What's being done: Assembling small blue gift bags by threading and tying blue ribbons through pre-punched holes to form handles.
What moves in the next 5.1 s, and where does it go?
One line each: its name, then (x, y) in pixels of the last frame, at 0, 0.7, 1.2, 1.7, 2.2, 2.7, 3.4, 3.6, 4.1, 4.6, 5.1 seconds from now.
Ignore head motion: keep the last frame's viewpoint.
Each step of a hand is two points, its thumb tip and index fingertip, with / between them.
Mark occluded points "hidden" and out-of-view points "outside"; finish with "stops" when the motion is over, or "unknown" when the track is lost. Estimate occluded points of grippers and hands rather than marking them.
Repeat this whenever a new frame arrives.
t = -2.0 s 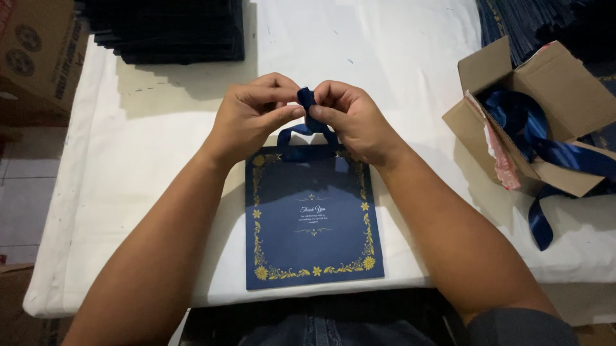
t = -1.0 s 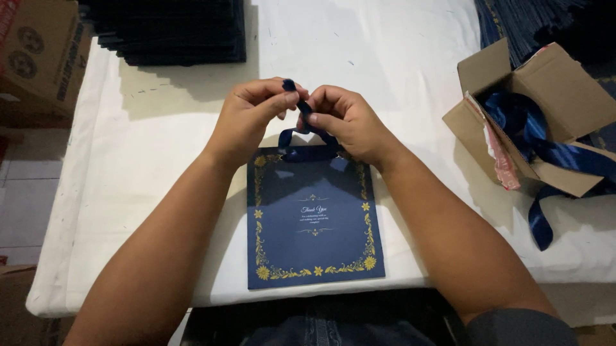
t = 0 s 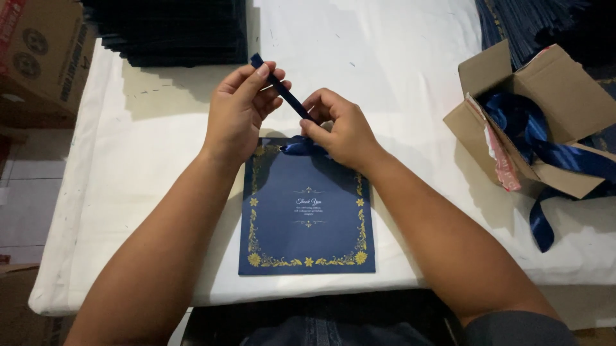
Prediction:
navy gift bag with gold floral border: (308, 206) (305, 191) (293, 188) (294, 190) (290, 188) (289, 188) (291, 186) (292, 186) (295, 190) stops
left hand: (265, 69)/(271, 70) (264, 62)/(269, 63) (292, 108)/(284, 39) (282, 118)/(286, 56) (302, 115)/(293, 34) (298, 112)/(303, 50) (295, 111)/(303, 53) (297, 114)/(307, 52) (289, 90)/(270, 56) (306, 102)/(309, 97) (299, 95)/(301, 97)
right hand: (302, 123)/(304, 114) (311, 111)/(292, 111) (286, 99)/(304, 121) (301, 109)/(300, 118) (305, 117)/(305, 115) (306, 112)/(308, 116) (309, 109)/(308, 110) (310, 106)/(320, 101) (315, 104)/(313, 102) (317, 104)/(314, 102) (312, 101)/(307, 97)

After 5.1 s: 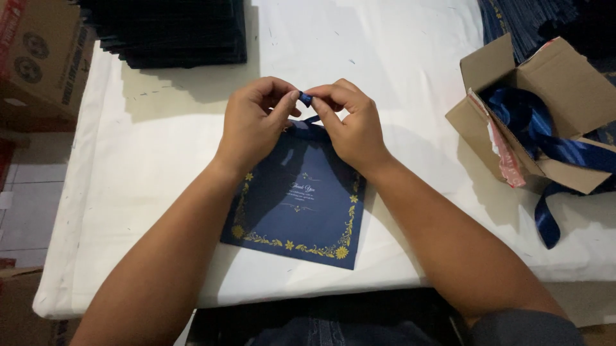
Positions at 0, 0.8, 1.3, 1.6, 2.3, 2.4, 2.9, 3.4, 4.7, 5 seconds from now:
navy gift bag with gold floral border: (298, 194) (302, 197) (302, 201) (304, 202) (303, 206) (303, 207) (290, 200) stops
blue satin ribbon: (306, 113) (308, 111) (307, 106) (310, 105) (304, 100) (306, 99) (317, 102) (319, 105) stops
left hand: (298, 94)/(301, 97) (300, 97)/(301, 100) (299, 93)/(299, 96) (300, 97)/(303, 99) (297, 90)/(300, 94) (299, 89)/(302, 91) (318, 107)/(322, 108) (321, 111)/(325, 114) (324, 118)/(326, 119) (324, 116)/(326, 118)
right hand: (312, 100)/(306, 96) (316, 106)/(309, 112) (315, 103)/(306, 108) (313, 107)/(307, 113) (304, 99)/(294, 111) (309, 101)/(297, 113) (317, 91)/(310, 85) (321, 89)/(317, 89) (336, 76)/(332, 78) (325, 84)/(326, 74)

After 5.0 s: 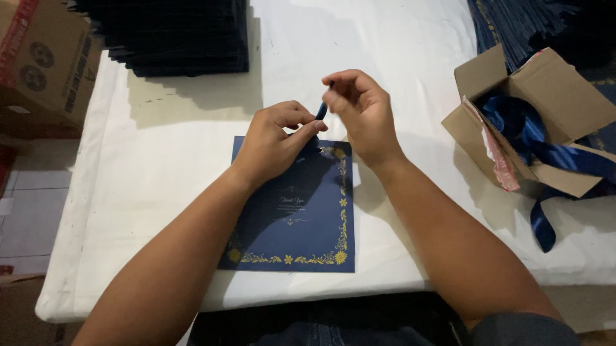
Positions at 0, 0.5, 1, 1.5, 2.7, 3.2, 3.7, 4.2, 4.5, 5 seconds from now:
navy gift bag with gold floral border: (290, 204) (290, 204) (290, 204) (331, 144) (421, 214) (403, 198) (397, 196) (389, 188) (385, 183) (388, 194)
blue satin ribbon: (321, 112) (320, 114) (320, 112) (364, 45) (462, 196) (383, 214) (377, 207) (371, 207) (365, 196) (365, 212)
left hand: (323, 122)/(325, 124) (319, 119)/(322, 122) (322, 118)/(320, 117) (317, 119)/(309, 69) (382, 248)/(372, 215) (371, 250)/(356, 218) (361, 248)/(338, 225) (358, 246)/(343, 220) (355, 242)/(352, 195) (349, 244)/(348, 196)
right hand: (324, 92)/(325, 83) (317, 100)/(324, 98) (326, 88)/(332, 89) (377, 25)/outside (500, 205)/(513, 169) (367, 273)/(406, 222) (386, 274)/(409, 226) (368, 277)/(418, 231) (379, 256)/(396, 206) (405, 257)/(415, 179)

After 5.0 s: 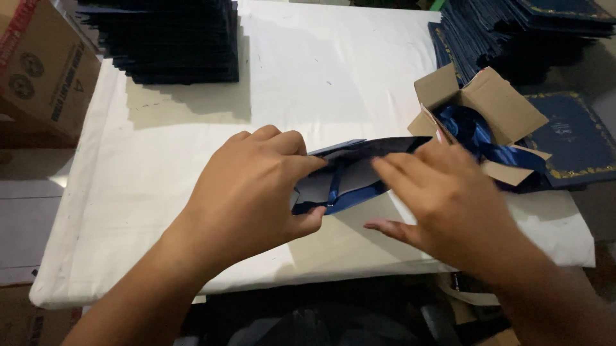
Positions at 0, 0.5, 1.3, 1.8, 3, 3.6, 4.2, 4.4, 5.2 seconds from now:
navy gift bag with gold floral border: (354, 173) (360, 170) (382, 109) (317, 169) stops
blue satin ribbon: (335, 185) (335, 132) (335, 54) hidden hidden hidden hidden hidden hidden
blue satin ribbon: hidden hidden hidden hidden (337, 69) (362, 104) (405, 96) (402, 97) (391, 106)
left hand: (322, 212)/(322, 173) (321, 214)/(319, 187) (306, 102)/(298, 78) (314, 155)/(311, 111) (267, 137)/(264, 61) (301, 126)/(297, 142) (307, 117)/(300, 125) (309, 122)/(305, 122) (310, 130)/(312, 125)
right hand: (370, 227)/(375, 159) (321, 254)/(352, 216) (397, 175)/(409, 134) (330, 230)/(330, 166) (345, 145)/(341, 145) (388, 92)/(386, 90) (349, 121)/(341, 118) (352, 128)/(340, 123) (325, 131)/(327, 129)

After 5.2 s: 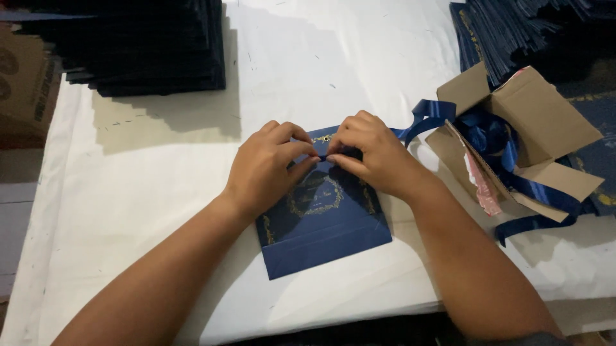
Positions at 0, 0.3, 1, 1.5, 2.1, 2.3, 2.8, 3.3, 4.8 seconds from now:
blue satin ribbon: (409, 129) (409, 129) (403, 122) (405, 125) (405, 125) (405, 125) (401, 126) (407, 126) (427, 124)
left hand: (310, 158)/(313, 152) (310, 156)/(312, 152) (312, 158)/(313, 154) (311, 154)/(312, 152) (313, 156)/(315, 152) (313, 157)/(316, 151) (309, 156)/(313, 149) (305, 158)/(313, 153) (308, 150)/(305, 134)
right hand: (328, 158)/(330, 154) (324, 160)/(323, 158) (324, 161)/(324, 160) (325, 154)/(322, 155) (322, 153)/(321, 159) (326, 152)/(322, 158) (323, 151)/(320, 156) (320, 150)/(314, 151) (343, 143)/(351, 143)

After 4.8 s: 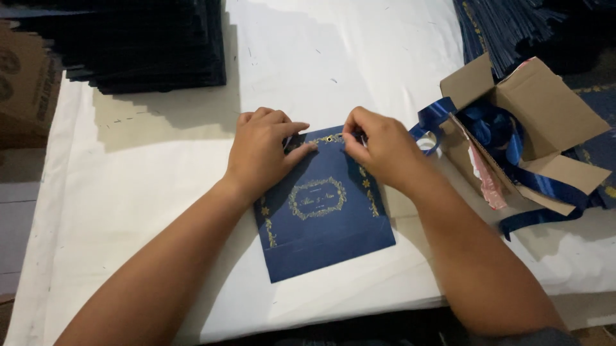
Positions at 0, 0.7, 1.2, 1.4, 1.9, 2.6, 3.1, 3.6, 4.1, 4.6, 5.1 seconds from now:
navy gift bag with gold floral border: (319, 201) (311, 227) (312, 229) (312, 229) (313, 230) (313, 233) (315, 233) (318, 236) (314, 240) stops
blue satin ribbon: (429, 117) (418, 129) (417, 130) (417, 128) (418, 129) (395, 131) (343, 120) (341, 117) (287, 136) (285, 132) (298, 144)
left hand: (309, 146)/(306, 129) (303, 171)/(302, 166) (300, 173)/(300, 167) (299, 173)/(300, 167) (296, 162)/(308, 161) (261, 116)/(261, 104) (316, 149)/(314, 149) (316, 130)/(323, 147) (256, 87)/(267, 81) (255, 78)/(248, 122) (333, 146)/(335, 141)
right hand: (344, 138)/(352, 138) (321, 157)/(329, 163) (320, 158)/(328, 162) (320, 159)/(328, 164) (316, 157)/(324, 158) (311, 180)/(307, 139) (342, 118)/(360, 117) (337, 121)/(323, 129) (314, 167)/(318, 191) (347, 133)/(341, 100) (324, 152)/(323, 106)

